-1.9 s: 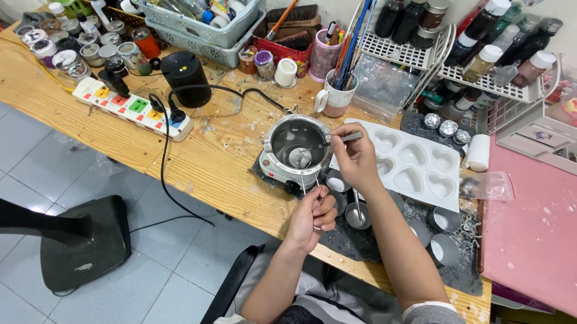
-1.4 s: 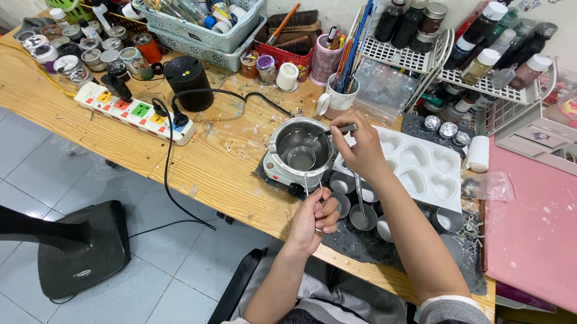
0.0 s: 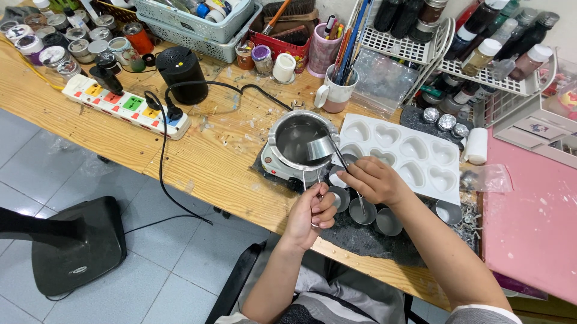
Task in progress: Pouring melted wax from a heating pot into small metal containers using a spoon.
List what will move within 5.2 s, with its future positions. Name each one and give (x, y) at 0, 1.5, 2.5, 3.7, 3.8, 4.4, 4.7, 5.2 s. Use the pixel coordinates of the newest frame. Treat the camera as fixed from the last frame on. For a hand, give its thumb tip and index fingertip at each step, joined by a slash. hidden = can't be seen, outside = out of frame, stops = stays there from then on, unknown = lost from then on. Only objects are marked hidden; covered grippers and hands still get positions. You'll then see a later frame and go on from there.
steel melting pot with wire handle: (302, 140) (306, 140) (315, 138) stops
metal tweezers: (342, 160) (349, 161) (363, 151) (481, 199) (471, 198) (450, 203) (438, 189) (455, 160)
small metal cup: (320, 148) (333, 149) (338, 139) (445, 195) (447, 193) (442, 197) stops
small metal cup: (394, 196) (394, 196) (394, 196) (394, 196) (394, 196) (394, 196) (399, 195) (398, 156)
left hand: (317, 184)/(321, 195) (321, 183)/(325, 192) (329, 183)/(332, 193) stops
right hand: (349, 176)/(341, 168) (357, 179)/(349, 172) (359, 149)/(358, 141) (481, 192)/(486, 189) (469, 195)/(473, 190) (452, 200)/(454, 196) (435, 188)/(438, 181) (460, 152)/(465, 146)

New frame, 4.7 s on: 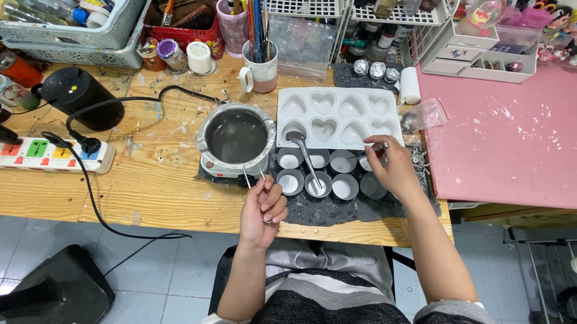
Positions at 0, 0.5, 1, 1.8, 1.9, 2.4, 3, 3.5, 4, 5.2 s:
metal tweezers: (370, 149) (372, 120) (270, 116) (266, 123) (267, 120) (261, 126) (253, 129) (267, 117) (282, 127) (281, 140)
small metal cup: (343, 161) (322, 130) (236, 150) (219, 152) (219, 152) (219, 152) (219, 152) (219, 152) (219, 152) (226, 140)
right hand: (367, 149)/(368, 141) (374, 112)/(376, 105) (264, 116)/(263, 110) (264, 127)/(259, 121) (266, 123)/(261, 116) (259, 132)/(254, 125) (252, 135)/(248, 128) (269, 120)/(263, 113) (278, 130)/(279, 122) (279, 146)/(280, 141)

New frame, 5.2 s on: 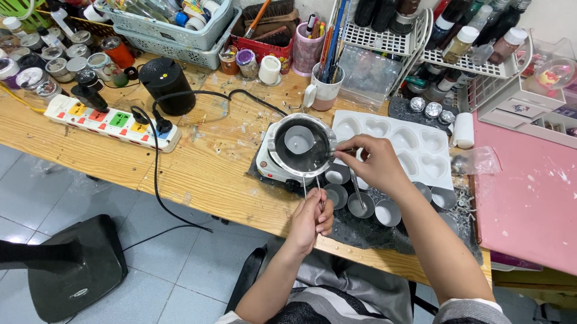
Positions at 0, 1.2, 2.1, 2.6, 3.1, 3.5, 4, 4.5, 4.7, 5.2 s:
steel melting pot with wire handle: (301, 145) (301, 144) (312, 141) (312, 142) (311, 140) (312, 140) (311, 138) stops
metal tweezers: (341, 151) (371, 155) (367, 140) (359, 149) (354, 155) (360, 151) (357, 158) (354, 158) (353, 157) (348, 152)
small metal cup: (299, 140) (297, 139) (312, 134) (313, 135) (311, 134) (312, 134) (312, 131) (311, 133) stops
left hand: (317, 191)/(322, 201) (315, 190)/(320, 200) (285, 173)/(296, 191) (283, 174)/(289, 191) (284, 173)/(290, 189) (285, 174)/(291, 190) (285, 171)/(291, 187) (287, 173)/(293, 188) stops
right hand: (338, 156)/(339, 152) (383, 164)/(380, 158) (381, 144)/(379, 141) (371, 158)/(372, 151) (364, 165)/(364, 159) (371, 161)/(372, 150) (367, 168)/(367, 162) (364, 168)/(363, 163) (363, 166)/(362, 163) (358, 162)/(360, 162)

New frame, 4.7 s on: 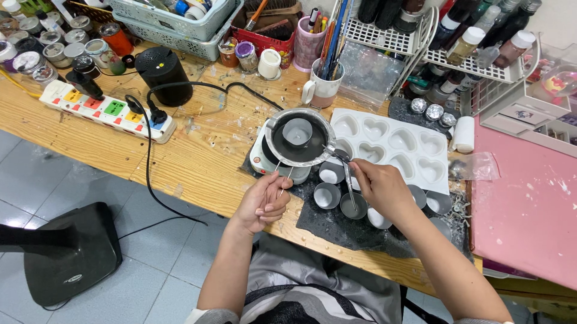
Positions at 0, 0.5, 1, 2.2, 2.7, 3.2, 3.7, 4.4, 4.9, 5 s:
metal tweezers: (343, 157) (337, 153) (335, 151) (329, 143) (331, 133) (328, 138) (336, 140) (331, 147) (338, 144) (339, 145)
left hand: (275, 171)/(282, 186) (278, 171)/(285, 186) (281, 173)/(292, 188) (286, 175)/(297, 189) (288, 176)/(299, 190) (290, 177)/(303, 190) (294, 180)/(308, 193) stops
right hand: (352, 168)/(351, 164) (347, 163)/(349, 163) (343, 160)/(349, 163) (337, 143)/(345, 138) (336, 138)/(335, 133) (330, 139)/(332, 132) (337, 144)/(337, 140) (330, 149)/(332, 144) (343, 146)/(342, 140) (346, 147)/(344, 141)

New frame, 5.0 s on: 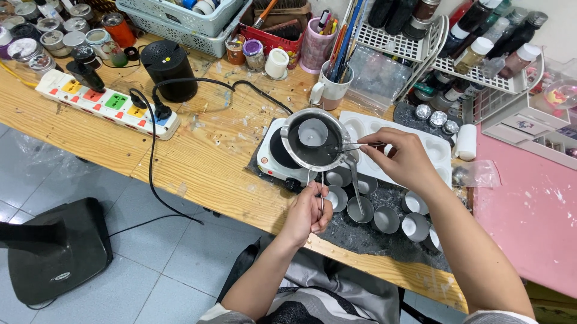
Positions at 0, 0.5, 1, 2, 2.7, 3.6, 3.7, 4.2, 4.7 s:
metal tweezers: (355, 146) (356, 156) (403, 139) (372, 151) (349, 139) (346, 133) (345, 139) (346, 141) (334, 154)
left hand: (310, 182)/(324, 195) (307, 179)/(322, 192) (291, 171)/(304, 187) (277, 168)/(292, 180) (290, 169)/(296, 189) (296, 171)/(306, 192) stops
right hand: (363, 149)/(361, 142) (380, 171)/(366, 162) (423, 148)/(420, 143) (383, 159)/(378, 152) (359, 143)/(375, 146) (347, 137)/(366, 136) (346, 142)/(369, 144) (350, 140)/(367, 148) (335, 155)/(350, 163)

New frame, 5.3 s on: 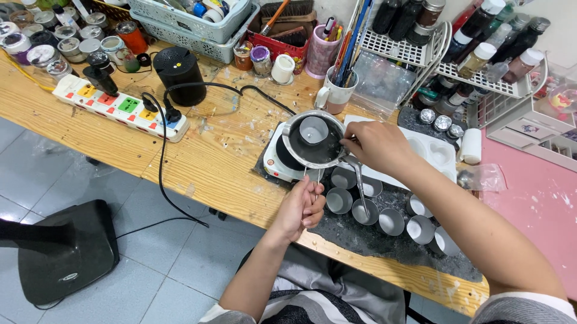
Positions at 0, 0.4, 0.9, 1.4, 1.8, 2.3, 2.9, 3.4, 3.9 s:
metal tweezers: (343, 146) (346, 147) (352, 143) (348, 144) (347, 153) (348, 147) (352, 155) (357, 163) (421, 186)
small metal cup: (313, 130) (317, 131) (317, 131) (317, 131) (315, 130) (315, 132) (301, 130) stops
left hand: (305, 175)/(317, 194) (310, 177)/(323, 195) (312, 178)/(325, 196) (313, 178)/(326, 196) (313, 179)/(327, 196) (314, 180)/(328, 197) (304, 179)/(318, 194) stops
right hand: (343, 146)/(349, 142) (357, 145)/(359, 142) (362, 144)/(363, 142) (361, 145)/(361, 142) (362, 152)/(361, 151) (361, 147)/(362, 145) (376, 168)/(372, 160) (378, 188)/(369, 175) (428, 206)/(431, 201)

